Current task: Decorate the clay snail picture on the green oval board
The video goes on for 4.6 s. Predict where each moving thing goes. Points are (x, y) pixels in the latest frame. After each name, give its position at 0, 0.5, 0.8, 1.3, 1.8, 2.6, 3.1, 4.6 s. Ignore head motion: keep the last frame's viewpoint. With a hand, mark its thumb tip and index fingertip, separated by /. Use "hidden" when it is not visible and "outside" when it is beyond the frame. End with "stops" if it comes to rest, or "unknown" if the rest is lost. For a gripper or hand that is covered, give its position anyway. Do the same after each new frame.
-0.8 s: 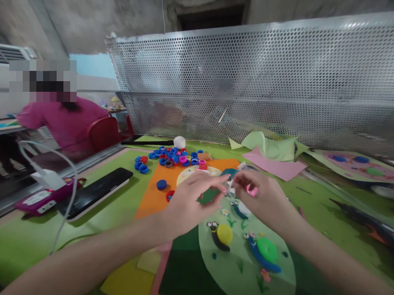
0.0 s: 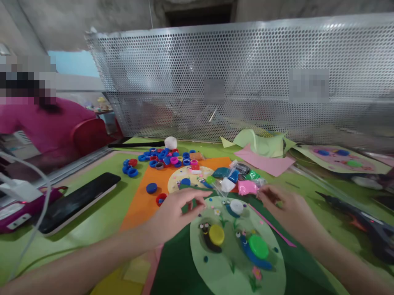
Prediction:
left hand: (201, 204)/(211, 197) (198, 214)/(210, 203) (196, 218)/(211, 207) (195, 216)/(206, 209) (202, 210)/(210, 201) (223, 227)/(236, 215) (223, 225)/(243, 211) (223, 240)/(245, 202)
right hand: (260, 194)/(259, 200) (258, 205)/(255, 208) (259, 208)/(255, 210) (258, 210)/(263, 217) (256, 209)/(265, 222) (252, 218)/(251, 222) (254, 217)/(253, 224) (261, 216)/(256, 222)

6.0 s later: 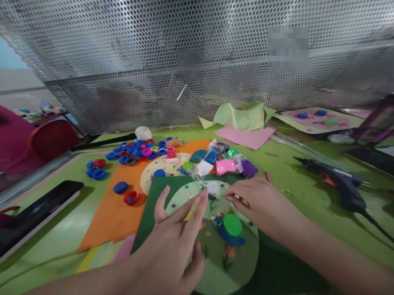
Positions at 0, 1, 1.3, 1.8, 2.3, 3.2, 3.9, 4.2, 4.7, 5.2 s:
left hand: (194, 241)/(213, 193) (209, 243)/(221, 213) (201, 236)/(212, 202) (164, 208)/(180, 178) (157, 200)/(168, 175) (170, 195)/(178, 182) (165, 200)/(178, 186) (166, 205)/(181, 191) (167, 207)/(183, 193) (167, 208)/(183, 194)
right hand: (233, 196)/(231, 203) (231, 196)/(232, 203) (228, 197)/(230, 202) (232, 190)/(238, 196) (236, 177)/(239, 184) (236, 182)/(232, 184) (223, 207)/(222, 213) (221, 208)/(225, 214) (225, 203)/(220, 206) (224, 206)/(227, 210)

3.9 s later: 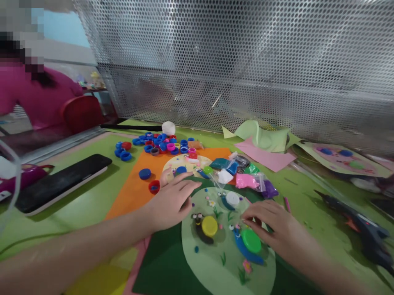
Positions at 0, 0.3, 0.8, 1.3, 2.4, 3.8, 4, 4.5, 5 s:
left hand: (188, 196)/(200, 186) (188, 201)/(203, 191) (190, 203)/(206, 194) (191, 204)/(207, 196) (192, 201)/(205, 192) (206, 204)/(201, 176) (206, 204)/(199, 179) (202, 204)/(198, 182) (155, 175)/(156, 176)
right hand: (246, 219)/(243, 224) (245, 219)/(247, 226) (249, 215)/(241, 217) (246, 218)/(247, 223) (249, 211)/(243, 210) (210, 201)/(200, 201) (208, 204)/(197, 204) (216, 200)/(204, 195) (234, 183)/(222, 181)

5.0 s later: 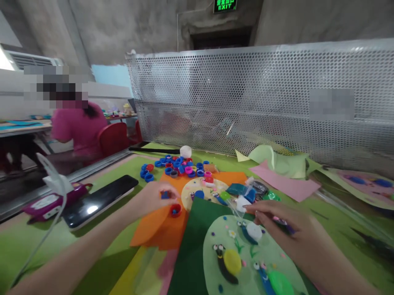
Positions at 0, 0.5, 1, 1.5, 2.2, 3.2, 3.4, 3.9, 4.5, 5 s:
bag of pink clay: (266, 210) (266, 210) (266, 210) (266, 210) (264, 206) (260, 229) (263, 243) (218, 188) (212, 186) (212, 186)
left hand: (180, 198)/(180, 199) (175, 202)/(180, 207) (170, 211)/(189, 201) (171, 209)/(184, 195) (177, 199)/(184, 198) (249, 211)/(246, 216) (249, 214)/(241, 220) (217, 182)/(214, 183) (211, 177)/(207, 178) (209, 182)/(210, 176)
right hand: (258, 213)/(245, 208) (260, 212)/(250, 209) (266, 212)/(254, 206) (287, 197)/(277, 194) (278, 200)/(283, 205) (265, 208)/(258, 213) (261, 214)/(259, 222) (267, 201)/(261, 201) (272, 206)/(276, 206) (269, 208)/(272, 198)

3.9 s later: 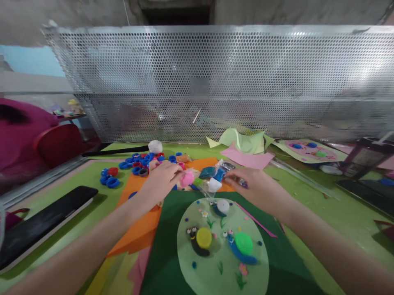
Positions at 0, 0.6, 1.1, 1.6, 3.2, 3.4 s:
left hand: (185, 173)/(182, 174) (180, 169)/(177, 171) (179, 174)/(179, 168) (212, 250)/(244, 217) unknown
right hand: (229, 179)/(225, 180) (237, 183)/(240, 181) (236, 184)/(238, 176) (232, 185)/(233, 173) (231, 181)/(230, 171) (236, 176)/(233, 167)

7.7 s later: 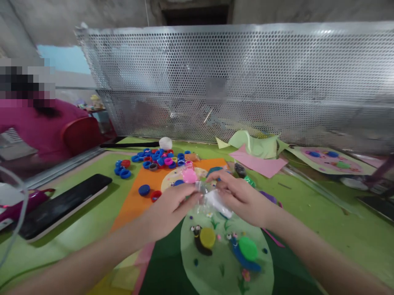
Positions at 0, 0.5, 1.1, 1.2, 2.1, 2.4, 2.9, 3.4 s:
bag of white clay: (215, 201) (203, 206) (203, 204) (204, 203) (213, 200) (210, 206) (212, 199) (210, 206)
left hand: (199, 195)/(198, 205) (206, 208)/(185, 223) (191, 196)/(181, 221) (188, 194)/(178, 219) (194, 204)/(154, 142) (194, 202)/(155, 145) (189, 187)/(164, 143) (193, 201)/(164, 146)
right hand: (218, 193)/(206, 184) (194, 224)/(209, 227) (205, 203)/(211, 222) (208, 203)/(212, 219) (215, 206)/(204, 192) (212, 214)/(199, 199) (213, 206)/(205, 191) (212, 214)/(200, 200)

